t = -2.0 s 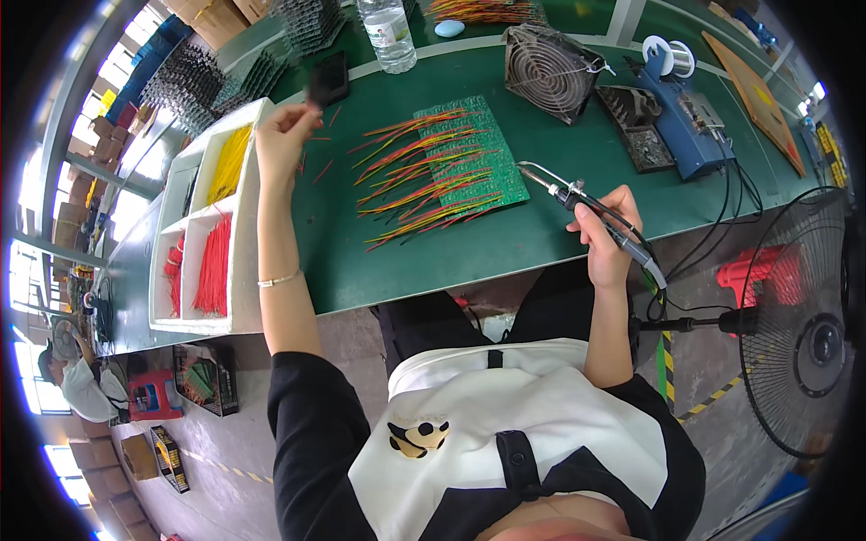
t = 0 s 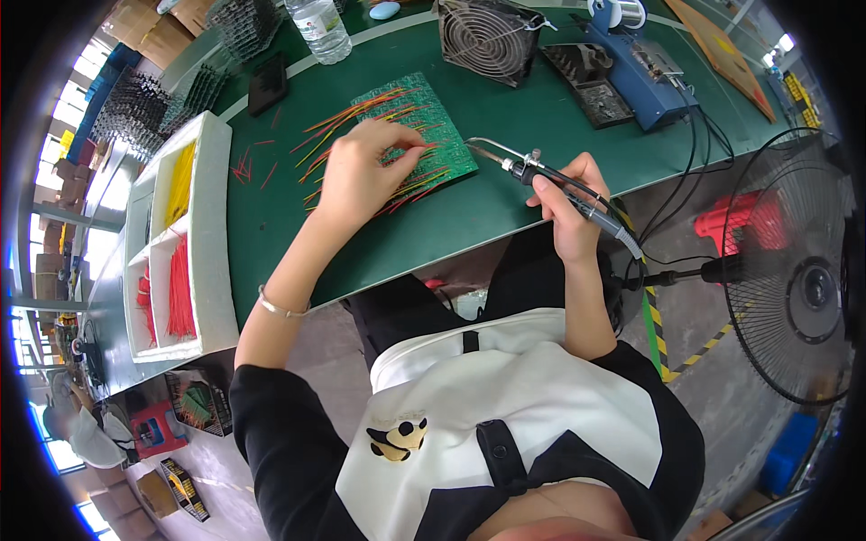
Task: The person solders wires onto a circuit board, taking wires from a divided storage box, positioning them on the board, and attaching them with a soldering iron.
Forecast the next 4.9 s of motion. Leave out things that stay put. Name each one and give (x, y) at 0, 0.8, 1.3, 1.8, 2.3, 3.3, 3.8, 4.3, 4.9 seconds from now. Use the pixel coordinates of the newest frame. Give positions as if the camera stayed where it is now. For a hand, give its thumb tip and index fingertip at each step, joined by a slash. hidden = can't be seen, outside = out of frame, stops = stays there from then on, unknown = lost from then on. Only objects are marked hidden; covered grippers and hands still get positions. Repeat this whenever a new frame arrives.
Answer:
soldering iron with solder feeder: (558, 188) (548, 188) (546, 189) (544, 190) (542, 199) (548, 190) (548, 188) (547, 185) (553, 182)
short red wire: (426, 146) (444, 154) stops
left hand: (406, 152)/(406, 143) (424, 164)/(433, 154) stops
right hand: (537, 175)/(561, 184) (533, 182)/(560, 188) (531, 181)/(556, 188) (532, 184)/(556, 190) (527, 195)/(555, 201) (535, 187)/(559, 192) unknown

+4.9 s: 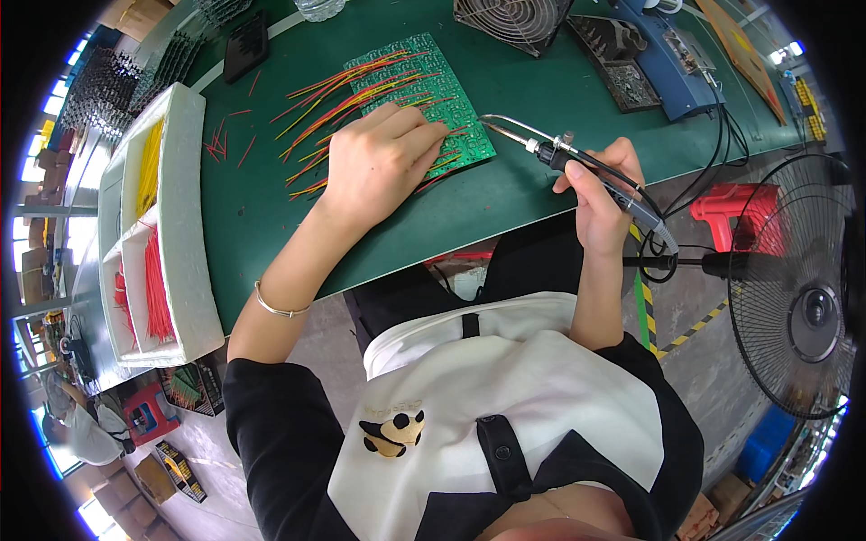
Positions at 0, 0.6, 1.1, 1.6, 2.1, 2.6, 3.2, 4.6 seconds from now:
soldering iron with solder feeder: (579, 170) (585, 175) (587, 200) (566, 197) (559, 192) (556, 192) (551, 212) (555, 204)
green circuit board with red and yellow wires: (422, 101) (422, 101) (409, 89) (403, 86) stops
short red wire: (433, 184) (449, 162) (462, 144) (455, 136) stops
left hand: (432, 141)/(440, 133) (442, 161)/(462, 145) (435, 149)/(445, 145) (432, 146)/(428, 149) stops
right hand: (573, 161)/(597, 173) (583, 170)/(605, 179) (583, 197)/(604, 203) (554, 193)/(579, 199) (543, 188)/(571, 196) (540, 190)/(565, 199) (531, 203)/(558, 213) (538, 198)/(565, 207)

